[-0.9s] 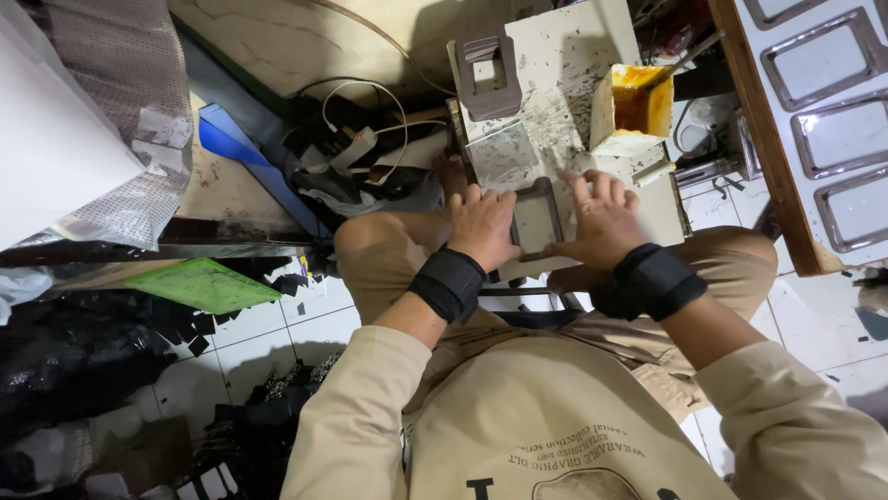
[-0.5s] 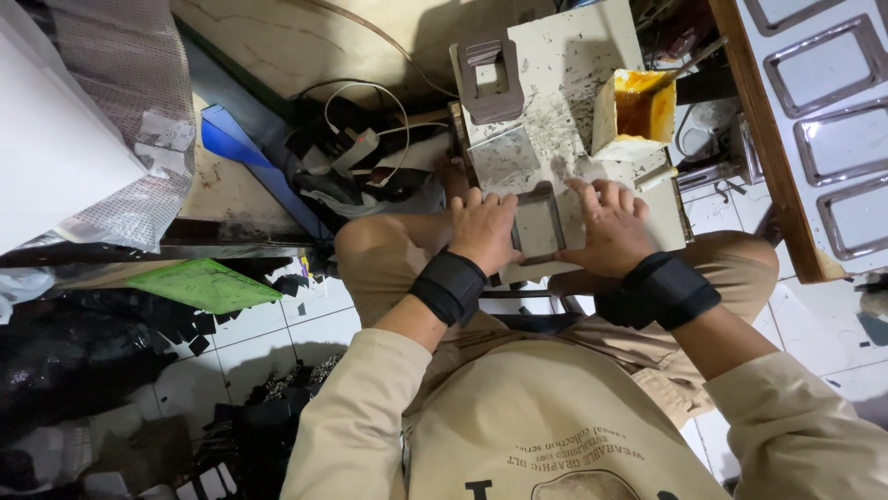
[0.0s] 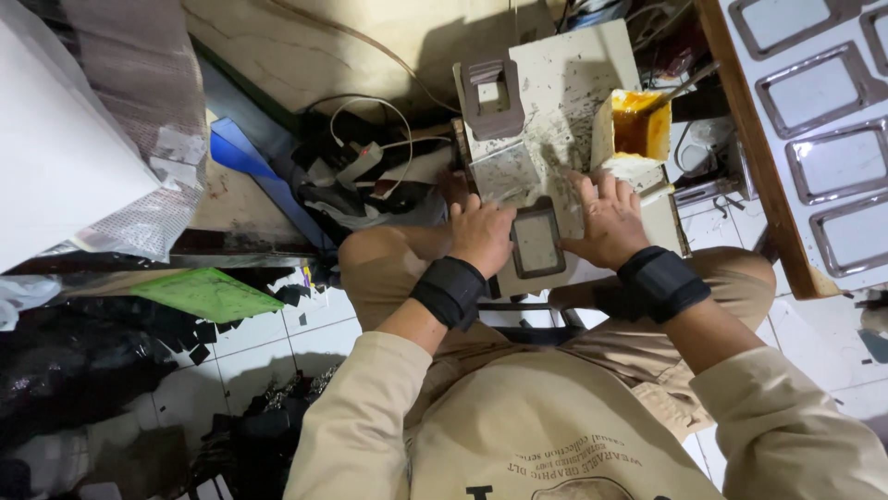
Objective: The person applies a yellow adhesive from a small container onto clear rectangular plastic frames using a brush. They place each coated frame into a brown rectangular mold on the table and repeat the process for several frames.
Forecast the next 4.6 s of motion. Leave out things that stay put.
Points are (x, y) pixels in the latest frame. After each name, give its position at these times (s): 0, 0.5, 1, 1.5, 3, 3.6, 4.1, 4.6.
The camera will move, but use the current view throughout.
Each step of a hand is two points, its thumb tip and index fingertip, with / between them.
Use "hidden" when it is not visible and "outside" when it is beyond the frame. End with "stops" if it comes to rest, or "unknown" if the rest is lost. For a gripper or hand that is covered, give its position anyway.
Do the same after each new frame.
brown rectangular frame with clear window: (536, 239) (537, 243) (542, 239) (722, 186) hidden hidden hidden hidden
brown rectangular frame: (490, 96) (490, 96) (490, 96) (490, 96) (490, 96) (503, 93) (553, 137) (538, 218)
small flat glue brush: (658, 193) (658, 193) (658, 193) (658, 193) (658, 193) (658, 193) (670, 163) (687, 121)
left hand: (510, 242)/(507, 221) (513, 233)/(510, 215) (521, 238)/(529, 215) (538, 195)/(540, 169) (476, 165)/(487, 146) (510, 126)/(501, 116) (551, 188)/(540, 186) (526, 224)/(526, 199)
right hand: (559, 247)/(575, 177) (557, 236)/(560, 193) (560, 233)/(565, 204) (748, 197)/(743, 168) (668, 215)/(660, 203) (660, 213)/(642, 195) (665, 198)/(659, 187) (693, 130)/(690, 116)

